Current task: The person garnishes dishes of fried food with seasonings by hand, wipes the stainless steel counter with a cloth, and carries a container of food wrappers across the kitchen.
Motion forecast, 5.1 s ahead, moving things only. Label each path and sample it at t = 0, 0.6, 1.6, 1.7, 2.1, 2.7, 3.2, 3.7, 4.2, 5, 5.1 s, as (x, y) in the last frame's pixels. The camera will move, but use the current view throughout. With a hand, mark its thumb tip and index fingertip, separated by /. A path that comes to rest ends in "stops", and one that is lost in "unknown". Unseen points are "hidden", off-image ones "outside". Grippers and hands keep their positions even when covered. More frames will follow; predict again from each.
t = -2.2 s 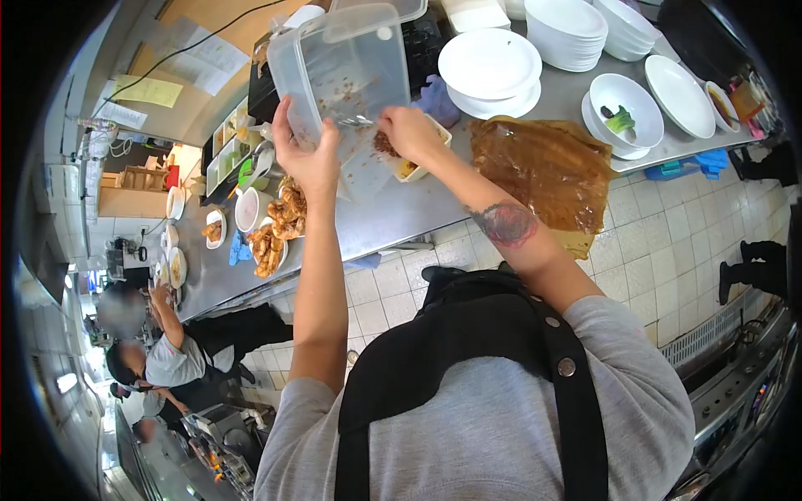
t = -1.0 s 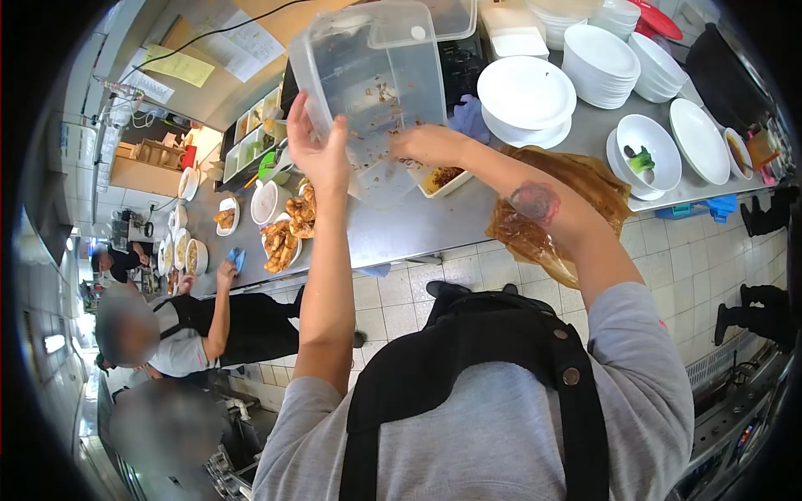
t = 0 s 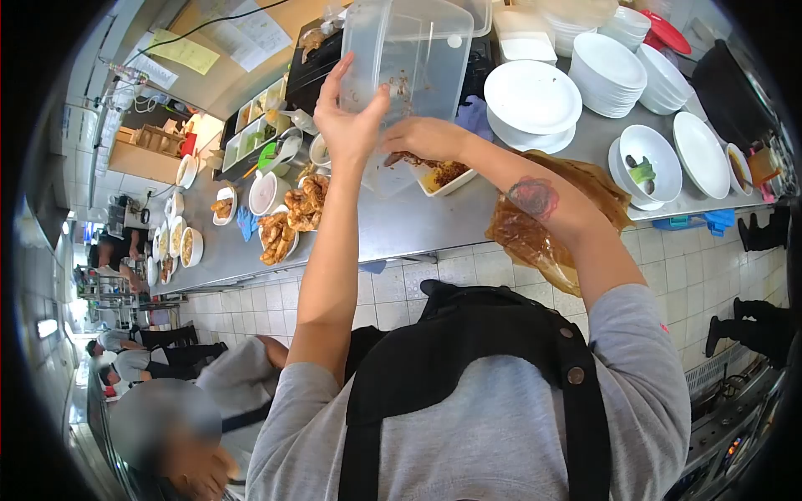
large clear plastic tub: (407, 73) (424, 61) (429, 55) (418, 58) (396, 53) (322, 94) (315, 211) (344, 272) (370, 259) (385, 253) (390, 250)
metal spoon: (380, 153) hidden hidden hidden hidden (429, 148) (563, 151) hidden hidden hidden (396, 208)
greasy brown paper sheet: (559, 218) (559, 218) (559, 218) (559, 218) (559, 218) (559, 218) (548, 215) (551, 240) (473, 278) (386, 254) (399, 247)
left hand: (383, 87)/(354, 58) (396, 99)/(367, 61) (409, 103)/(382, 60) (401, 101)/(370, 63) (383, 96)/(353, 58) (306, 123)/(276, 101) (273, 238)/(255, 217) (309, 284)/(293, 264) (338, 264)/(328, 246) (344, 249)/(349, 238) (341, 242)/(351, 231)
right hand: (401, 147)/(386, 151) (417, 118)/(404, 117) (425, 127)/(416, 127) (431, 133)/(423, 133) (416, 134)/(405, 130) (442, 164)/(442, 150) (568, 196)/(580, 156) (575, 220)/(583, 204) (516, 282)/(536, 236) (381, 235)/(416, 226) (390, 218)/(417, 216)

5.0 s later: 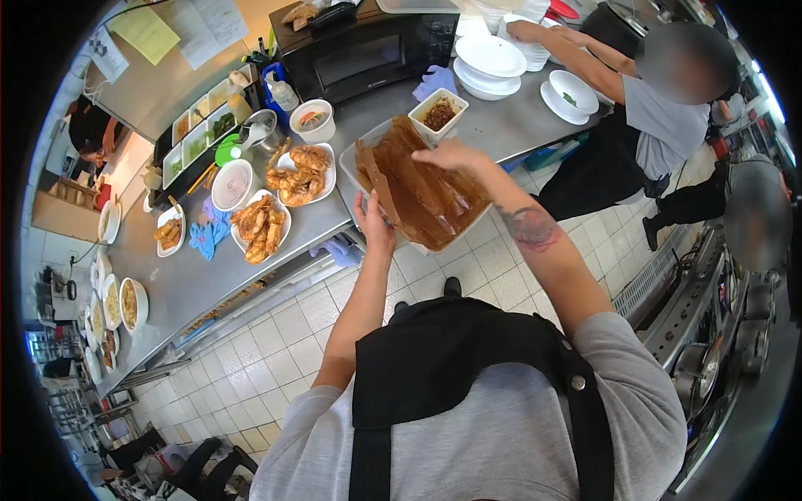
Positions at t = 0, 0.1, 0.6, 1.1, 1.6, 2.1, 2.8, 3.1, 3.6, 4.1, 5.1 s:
large clear plastic tub: (414, 188) (417, 185) (409, 185) (336, 157) (289, 144) (293, 136) (303, 145) (304, 157) (312, 179) (261, 225) (300, 183)
metal spoon: hidden (442, 123) (443, 105) (444, 92) (401, 85) stops
greasy brown paper sheet: (419, 185) (422, 182) (412, 183) (327, 152) (274, 137) (285, 126) (296, 132) (294, 147) (304, 174) (254, 228) (297, 183)
purple cloth: (435, 83) (435, 83) (435, 83) (435, 83) (435, 83) (435, 83) (435, 83) (435, 82) (540, 133) (548, 125) (551, 11)
left hand: (372, 192)/(363, 192) (367, 187)/(363, 185) (374, 188)/(360, 187) (272, 170)/(284, 158) (222, 137)/(227, 132) (245, 108)/(239, 110) (265, 108)/(248, 117) (251, 137)/(253, 137) (263, 158)/(262, 160) (216, 233)/(210, 230) (256, 204)/(257, 192)
right hand: (419, 160)/(441, 153) (430, 139)/(446, 139) (431, 157)/(420, 150) (453, 92)/(455, 91) (414, 104)/(416, 105) (474, 153)/(472, 149) (421, 122)/(409, 116) (425, 85)/(423, 79) (526, 151)/(522, 155) (539, 142)/(531, 149) (415, 65)/(424, 62)

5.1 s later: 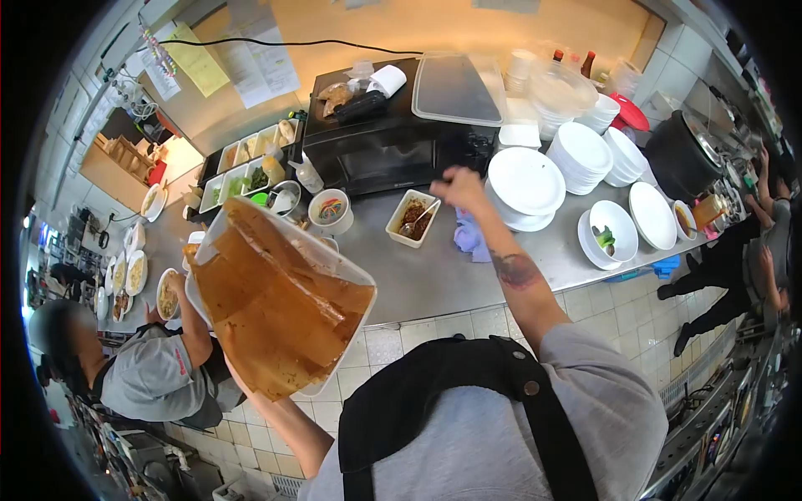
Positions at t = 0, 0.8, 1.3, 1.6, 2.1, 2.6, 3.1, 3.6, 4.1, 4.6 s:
large clear plastic tub: (286, 294) (487, 176) (500, 153) (508, 127) (464, 98) (445, 84) stops
greasy brown paper sheet: (278, 301) (487, 167) (504, 118) (514, 92) (459, 66) (445, 56) stops
small white rectangular container: (414, 218) (414, 218) (414, 218) (414, 218) (414, 219) (427, 233) stops
purple cloth: (471, 235) (471, 235) (471, 235) (471, 235) (471, 235) (471, 235) (478, 228) (565, 263) (546, 254) (547, 250)
left hand: (229, 331)/(237, 312) (422, 133)/(437, 135) (409, 75)/(432, 89) (399, 177)/(383, 161) (422, 251)/(397, 212) (437, 260)/(424, 251) (434, 257)/(416, 247) (446, 266)/(418, 259) (539, 265)/(538, 258) (546, 279)/(530, 267)
right hand: (434, 185)/(448, 180) (554, 205)/(550, 193) (560, 172)/(546, 163) (565, 147)/(550, 139) (514, 104)/(511, 113) (520, 272)/(521, 264) (480, 252)/(478, 231) (569, 272)/(565, 259) (673, 199)/(668, 179) unknown

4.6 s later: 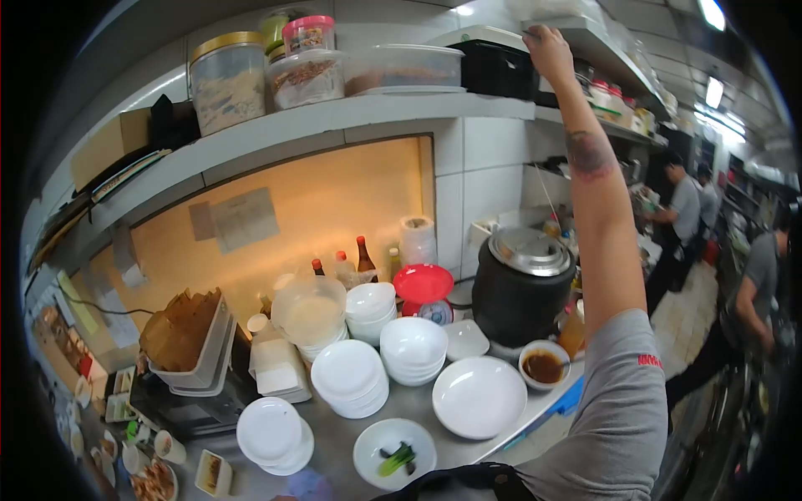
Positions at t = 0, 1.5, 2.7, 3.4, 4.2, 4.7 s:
clear lidded food box: (489, 36) (416, 16) (426, 29) hidden hidden hidden
black tub of fried shallots: (494, 73) (494, 73) (502, 77) (629, 178) outside outside
black plastic lid: (491, 48) (491, 48) (495, 41) (389, 243) outside outside
left hand: outside (488, 331)/(479, 295) (512, 64)/(502, 80) (651, 184)/(664, 170) outside outside
right hand: (523, 36)/(530, 27) outside (521, 48)/(541, 51) (643, 236)/(652, 188) outside outside

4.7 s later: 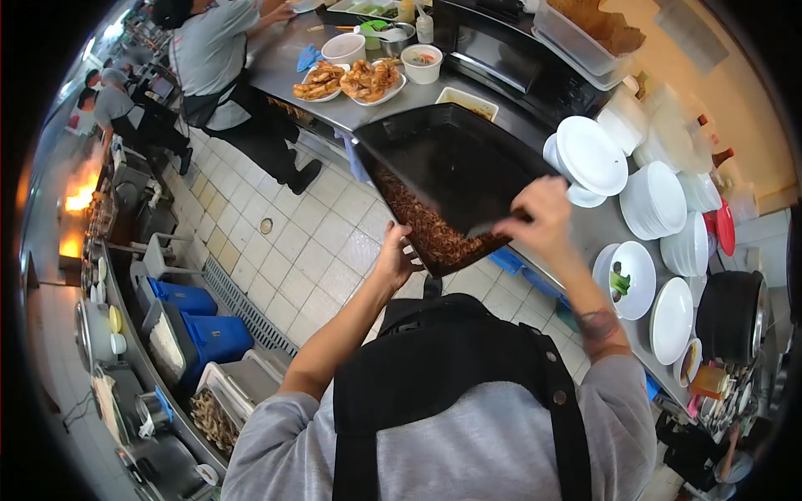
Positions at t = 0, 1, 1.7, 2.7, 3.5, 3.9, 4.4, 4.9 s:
small white rectangular container: (467, 105) (467, 105) (467, 105) (427, 90) (407, 106) (405, 105) (419, 115) (414, 117)
black tub of fried shallots: (441, 213) (418, 147) (406, 96) stops
black plastic lid: (457, 165) (531, 143) (549, 139) stops
left hand: (408, 227)/(405, 219) (391, 182)/(410, 190) (394, 82)/(390, 69) (400, 88)/(395, 82) (383, 107)/(375, 98) (384, 107)/(376, 96) (407, 117)/(402, 105) (392, 119)/(390, 106)
right hand: (496, 231)/(522, 212) (550, 184)/(574, 182) (434, 199)/(447, 147) (438, 165)/(449, 133) (457, 119)/(466, 109) (444, 193)/(441, 158) (435, 125)/(429, 94) (446, 146)/(447, 144)

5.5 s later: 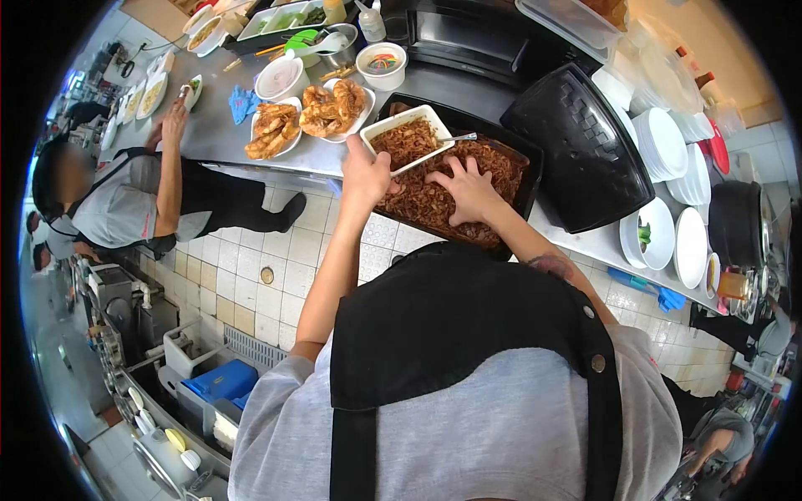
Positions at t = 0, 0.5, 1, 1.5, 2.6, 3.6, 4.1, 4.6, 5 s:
metal spoon: (456, 139) (456, 140) (459, 140) hidden hidden hidden outside outside outside
small white rectangular container: (407, 140) (407, 143) (411, 144) (441, 166) (456, 167) (445, 114) outside outside outside
black tub of fried shallots: (451, 178) (451, 178) (451, 178) (451, 178) (451, 178) (451, 178) (436, 155) (456, 185) (462, 196)
left hand: (382, 154)/(368, 147) (385, 158)/(371, 151) (392, 157)/(373, 147) (430, 173)/(415, 153) (450, 197)/(435, 133) (446, 152)/(401, 103) outside/(237, 0) outside (277, 1)/(251, 5)
right hand: (458, 217)/(429, 179) (442, 218)/(424, 191) (457, 222)/(442, 192) (456, 173)/(437, 158) (486, 152)/(462, 135) (493, 158)/(489, 130) (517, 203)/(539, 182) (510, 214)/(530, 202) (516, 222)/(532, 209)

